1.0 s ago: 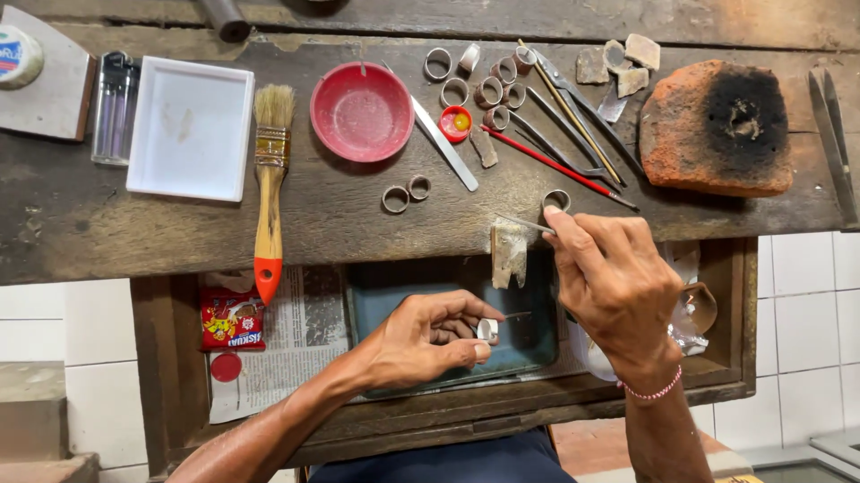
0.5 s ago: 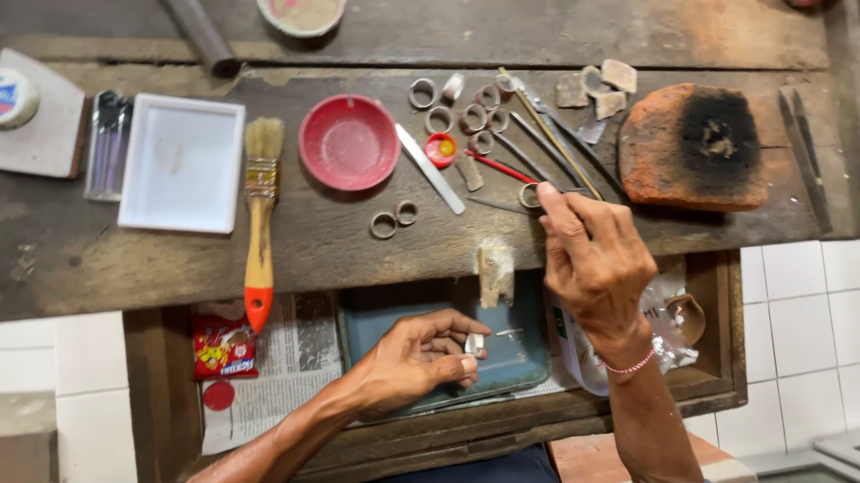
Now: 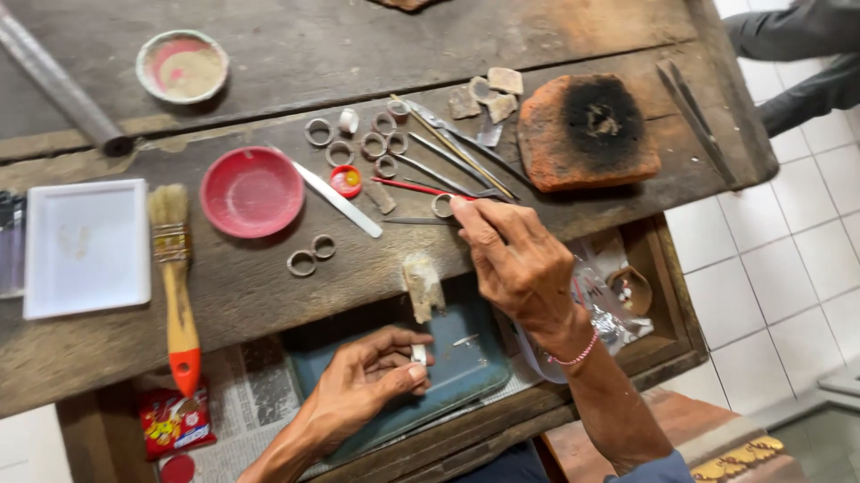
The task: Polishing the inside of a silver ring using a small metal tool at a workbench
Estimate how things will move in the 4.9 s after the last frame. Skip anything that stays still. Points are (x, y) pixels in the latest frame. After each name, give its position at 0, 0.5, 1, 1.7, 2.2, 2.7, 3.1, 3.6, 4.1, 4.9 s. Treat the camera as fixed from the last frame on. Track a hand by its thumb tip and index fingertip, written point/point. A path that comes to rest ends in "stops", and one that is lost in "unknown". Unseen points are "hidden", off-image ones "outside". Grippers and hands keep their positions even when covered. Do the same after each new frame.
wide silver ring: (419, 356) (415, 348) (413, 345) (413, 342) (409, 337) (407, 335) (412, 336) (409, 335) (411, 344) (399, 339)
left hand: (422, 370)/(432, 344) (422, 373)/(427, 333) (422, 369)/(418, 328) (418, 363)/(417, 325) (413, 355)/(413, 323) (409, 349)/(412, 318) (410, 354)/(415, 322) (402, 345)/(413, 320) (414, 351)/(416, 330) (393, 340)/(409, 323)
right hand: (471, 230)/(454, 202) (538, 254)/(504, 234) (484, 341)/(467, 332) (462, 325)/(449, 313) (465, 316)/(458, 307) (469, 312)/(458, 306) stops

